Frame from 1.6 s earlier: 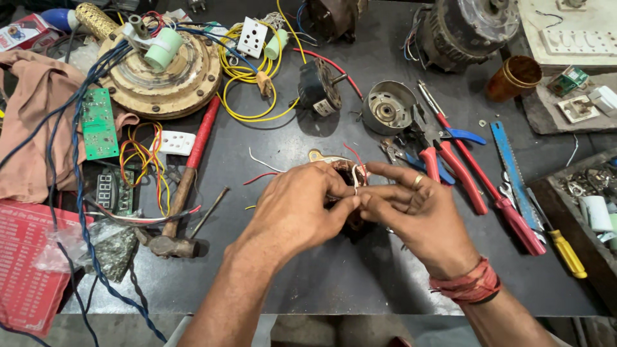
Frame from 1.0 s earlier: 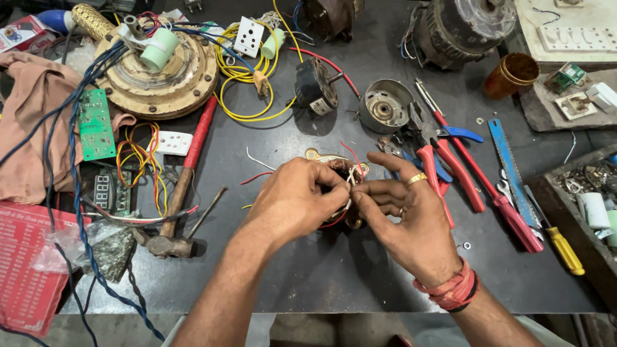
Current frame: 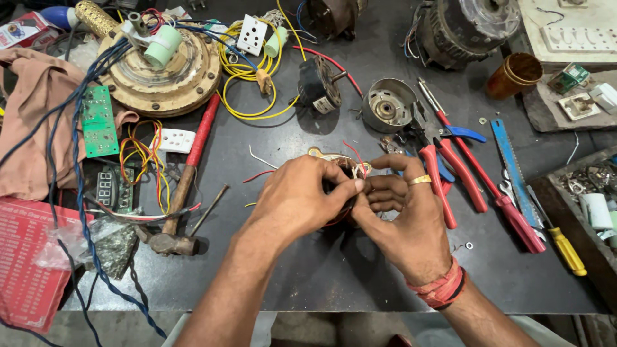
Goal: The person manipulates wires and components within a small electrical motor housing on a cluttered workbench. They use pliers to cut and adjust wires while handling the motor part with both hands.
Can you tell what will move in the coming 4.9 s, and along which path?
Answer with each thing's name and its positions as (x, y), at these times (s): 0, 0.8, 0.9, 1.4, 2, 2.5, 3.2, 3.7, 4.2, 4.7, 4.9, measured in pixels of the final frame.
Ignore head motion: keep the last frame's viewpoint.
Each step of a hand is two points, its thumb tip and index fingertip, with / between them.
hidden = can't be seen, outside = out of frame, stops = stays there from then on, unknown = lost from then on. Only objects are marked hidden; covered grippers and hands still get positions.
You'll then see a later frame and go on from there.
red-handled combination pliers: (438, 152) (438, 152) (438, 152) (438, 152) (438, 152) (438, 152) (438, 152) (456, 155) (409, 214) (394, 251) (385, 251)
short white wire: (261, 160) (261, 160) (261, 160) (261, 160) (261, 160) (261, 160) (260, 158) (263, 159) (255, 152) stops
left hand: (358, 183)/(343, 191) (340, 185)/(334, 181) (341, 186)/(335, 181) (343, 183)/(341, 179) (344, 179)/(337, 177) (346, 183)/(341, 183) (339, 185)/(333, 164) (338, 188)/(353, 182) (327, 200)/(326, 180) (329, 187)/(323, 177) (330, 187)/(323, 181)
right hand: (356, 198)/(377, 163) (364, 210)/(378, 183) (363, 210)/(376, 187) (365, 207)/(364, 200) (362, 210)/(366, 204) (369, 214)/(367, 209) (424, 203)/(464, 153) (446, 170)/(443, 192) (424, 236)/(393, 233) (415, 273)/(388, 277) (407, 273)/(376, 270)

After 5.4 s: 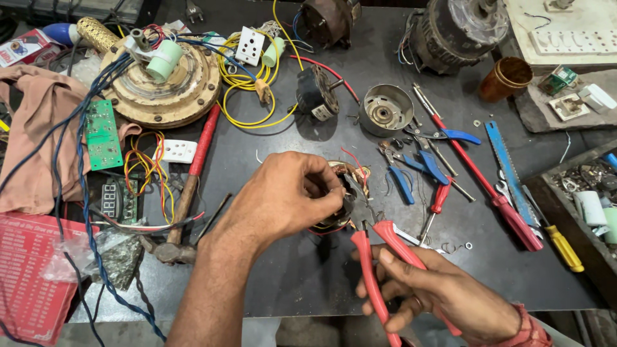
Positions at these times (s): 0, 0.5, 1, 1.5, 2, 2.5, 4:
red-handled combination pliers: (374, 237) (372, 235) (370, 235) (374, 235) (398, 261) (458, 190) (424, 185)
short white wire: (258, 158) (259, 158) (260, 159) (271, 162) (273, 163) (322, 177) (325, 169)
left hand: (335, 196)/(329, 195) (334, 196)/(328, 195) (334, 195)/(328, 191) (339, 185)/(330, 182) (347, 186)/(340, 187) (337, 175)/(326, 177) (347, 165)/(332, 164)
right hand: (387, 253)/(360, 250) (381, 250)/(355, 254) (380, 255)/(358, 270) (391, 249)/(355, 267) (426, 285)/(396, 272) (445, 209)/(451, 193) (354, 205)/(352, 201)

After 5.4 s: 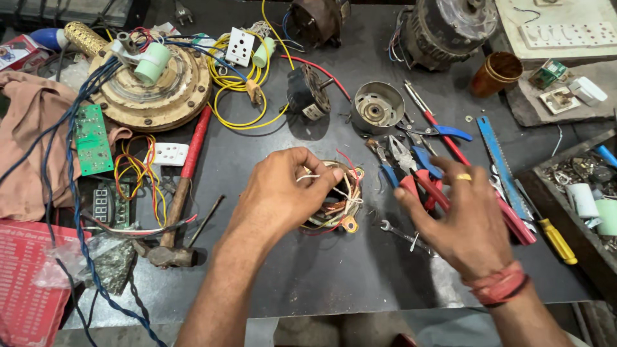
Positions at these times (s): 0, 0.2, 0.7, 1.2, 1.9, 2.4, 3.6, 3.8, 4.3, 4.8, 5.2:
red-handled combination pliers: (416, 181) (416, 182) (426, 223) (366, 258) (361, 239) (363, 236) (473, 186) (452, 189) (438, 185) stops
short white wire: (308, 177) (300, 182) (302, 179) (309, 177) (315, 181) (314, 180) (226, 147) (226, 155) (226, 178) stops
left hand: (339, 175)/(316, 180) (330, 194)/(312, 193) (331, 182)/(315, 183) (338, 180)/(321, 186) (341, 186)/(327, 192) (339, 182)/(327, 190) (252, 140)/(239, 141) (270, 155)/(257, 122) (346, 206)/(340, 193) (343, 193)/(336, 188) (341, 193)/(338, 187)
right hand: (400, 196)/(440, 158) (402, 219)/(436, 176) (424, 239)/(416, 245) (373, 268)/(347, 270) (362, 241)/(335, 251) (364, 240)/(342, 261) (458, 197)/(465, 203) (440, 204)/(474, 189) (375, 216)/(376, 187) (362, 212)/(364, 201) (366, 209)/(365, 199)

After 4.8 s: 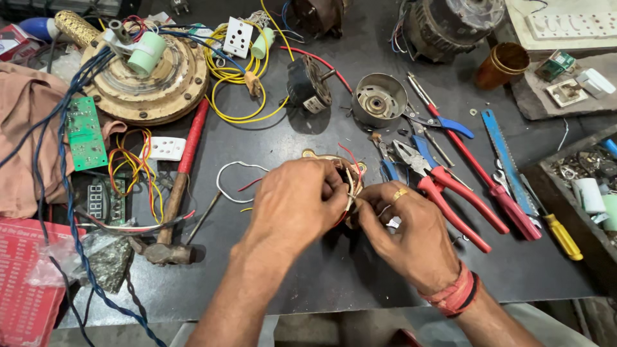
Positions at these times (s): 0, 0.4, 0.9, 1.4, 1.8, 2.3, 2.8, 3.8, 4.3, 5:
short white wire: (219, 178) (219, 178) (219, 178) (219, 178) (219, 178) (219, 178) (247, 161) (346, 156) (362, 189) (390, 180)
left hand: (342, 190)/(335, 185) (340, 190)/(337, 184) (334, 180)/(333, 171) (343, 202)/(331, 185) (339, 217)/(342, 197) (346, 215)/(350, 201) (237, 167)/(234, 151) (331, 158)/(335, 160) (341, 192)/(344, 186) (356, 203)/(352, 206)
right hand: (361, 209)/(363, 198) (365, 207)/(364, 196) (368, 202)/(365, 205) (374, 201)/(379, 190) (368, 212)/(365, 201) (365, 210)/(361, 193) (371, 204)/(369, 188) (379, 204)/(379, 175) (379, 199)/(373, 186) (431, 160)/(423, 169)

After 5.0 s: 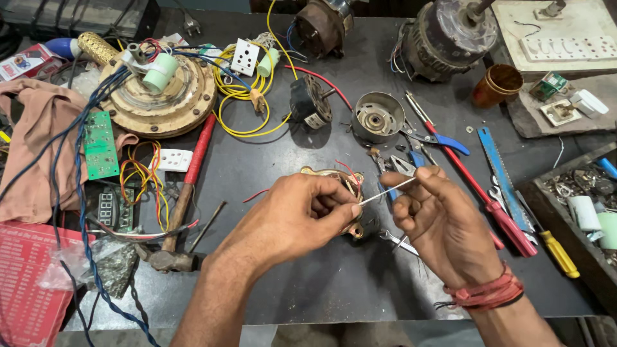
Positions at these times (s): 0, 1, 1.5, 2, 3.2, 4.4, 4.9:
short white wire: (386, 192) (392, 265) (393, 264) hidden hidden (391, 267) (387, 263)
left hand: (355, 213)/(351, 217) (374, 244)/(379, 199) (364, 217)/(362, 220) (335, 168)/(327, 162) (340, 169)/(341, 168) (369, 203)/(362, 210) (369, 186)/(341, 208)
right hand: (428, 174)/(420, 183) (394, 226)/(385, 212) (384, 224)/(371, 223) (399, 299)/(400, 302) (415, 253)/(412, 255) (384, 223)/(379, 219) (373, 225)/(373, 216)

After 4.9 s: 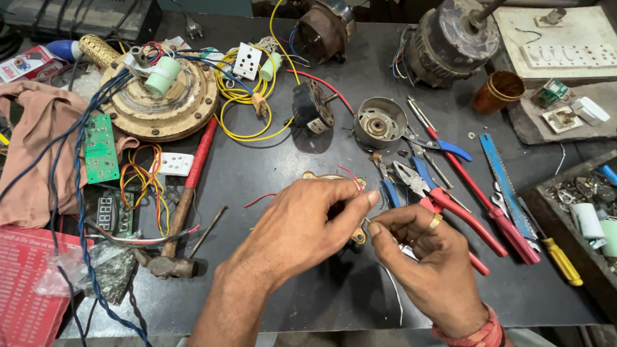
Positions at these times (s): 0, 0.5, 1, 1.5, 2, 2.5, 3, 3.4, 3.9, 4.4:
short white wire: (389, 275) (390, 275) (391, 280) (372, 259) (370, 258) (369, 255) (355, 215) (349, 222) (347, 226) (342, 228)
left hand: (371, 196)/(342, 219) (356, 250)/(344, 196) (334, 235)/(338, 219) (331, 250)/(335, 220) (332, 242)/(332, 224) (339, 232)/(333, 213) (331, 220)/(322, 198) (333, 222)/(326, 200) (333, 224)/(328, 199) (331, 231)/(330, 201)
right hand: (374, 235)/(374, 226) (394, 228)/(392, 225) (377, 238)/(372, 234) (372, 227)/(363, 230) (360, 229)/(353, 226) (359, 227)/(353, 224) (365, 229)/(365, 223) (355, 237)/(360, 231) (350, 239)/(356, 231) (349, 238)/(353, 232)

